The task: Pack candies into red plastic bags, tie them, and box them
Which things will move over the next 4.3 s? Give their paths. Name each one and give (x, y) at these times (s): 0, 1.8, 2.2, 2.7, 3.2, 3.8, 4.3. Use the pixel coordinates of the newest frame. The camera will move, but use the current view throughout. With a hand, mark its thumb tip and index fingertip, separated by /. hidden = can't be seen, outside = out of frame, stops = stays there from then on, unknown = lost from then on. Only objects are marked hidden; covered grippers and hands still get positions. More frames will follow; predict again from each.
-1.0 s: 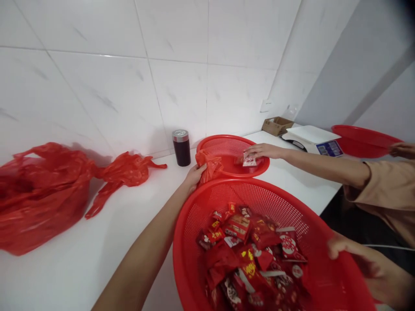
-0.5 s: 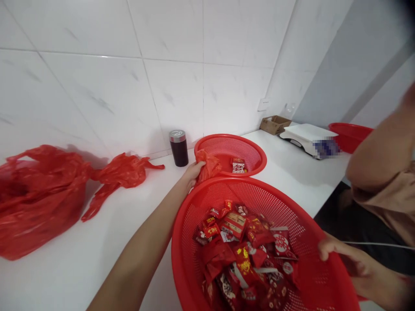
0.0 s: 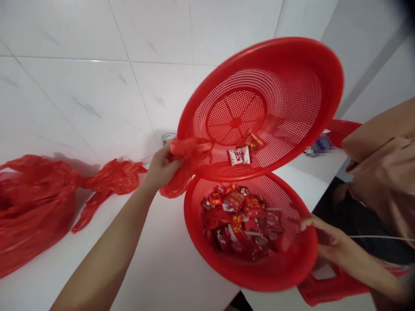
red plastic colander: (250, 229) (228, 187) (230, 179) stops
red plastic colander: (259, 111) (243, 140) stops
red plastic bag: (184, 166) hidden (138, 272) (135, 242) (144, 239) (123, 267) (100, 261)
right hand: (300, 241)/(303, 236) (259, 212)/(258, 202) (180, 261)/(181, 242) (185, 193)/(181, 197) (160, 225)/(144, 241) (166, 246)/(159, 245) (157, 235)/(160, 245)

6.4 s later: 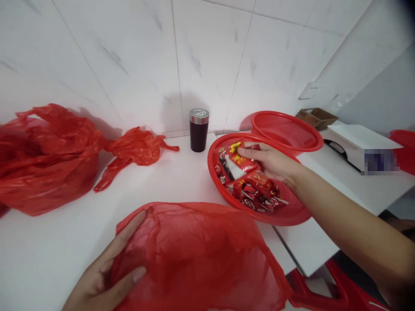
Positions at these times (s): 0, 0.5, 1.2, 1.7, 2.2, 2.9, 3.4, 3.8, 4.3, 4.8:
red plastic bag: (201, 257) (198, 255) (194, 259) (194, 259) (192, 255) (193, 255) (193, 255) (191, 259) (191, 258) (195, 255)
red and yellow candy packet: (236, 162) (180, 250) stops
small red and white candy: (221, 175) (223, 173) (224, 171) (213, 213) (225, 216) (210, 249) hidden hidden hidden hidden
left hand: (151, 254)/(142, 214) (144, 262)/(137, 221) (147, 254)/(138, 218) (149, 251)/(142, 215) (147, 254)/(142, 216) unknown
right hand: (235, 152)/(228, 156) (223, 180)/(214, 177) (227, 173)/(223, 169) (209, 220)/(202, 215) (216, 230)/(200, 225) (221, 178)/(221, 172) (226, 159)/(228, 154) (228, 159)/(230, 157) (240, 158)/(241, 155) (222, 180)/(218, 176)

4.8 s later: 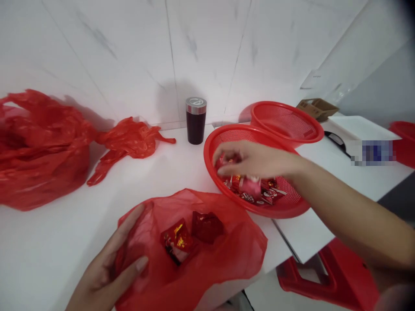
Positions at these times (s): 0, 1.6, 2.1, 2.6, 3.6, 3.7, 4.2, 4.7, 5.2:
red plastic bag: (193, 247) outside (125, 251) (124, 263) (138, 255) (135, 251) (148, 235) (152, 226) (144, 230)

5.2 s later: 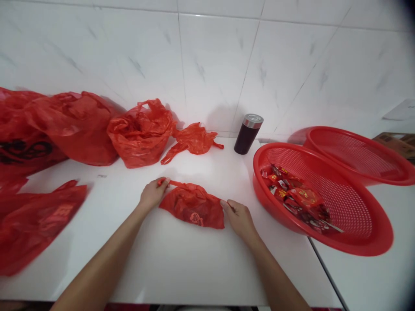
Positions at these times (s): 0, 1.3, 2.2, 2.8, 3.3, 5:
red plastic bag: (193, 206) (53, 225) stops
red plastic bag: (195, 138) (193, 137) (189, 194) (179, 227) (203, 221) (198, 206)
right hand: (221, 201)/(233, 215) (202, 151)/(205, 142) (245, 203)/(245, 190) (216, 216)/(213, 220) (220, 214)/(215, 213) unknown

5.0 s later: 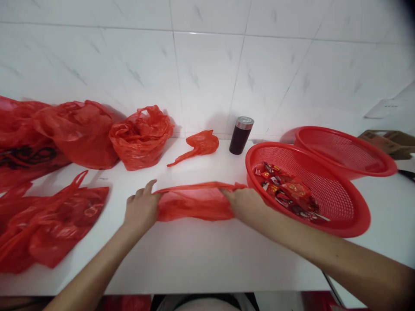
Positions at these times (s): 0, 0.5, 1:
red plastic bag: (195, 202) (198, 182) (218, 220)
left hand: (161, 199)/(171, 194) (163, 185)/(176, 167) (178, 205)/(187, 182)

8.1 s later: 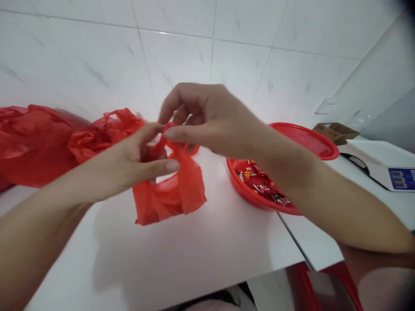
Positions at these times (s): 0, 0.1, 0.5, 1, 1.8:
red plastic bag: (170, 190) (176, 204) (180, 207) (178, 201) (184, 213)
right hand: (166, 132)/(167, 125) (154, 140)/(151, 133) (186, 172)/(186, 163) (185, 178)/(173, 171) (220, 193)/(217, 201)

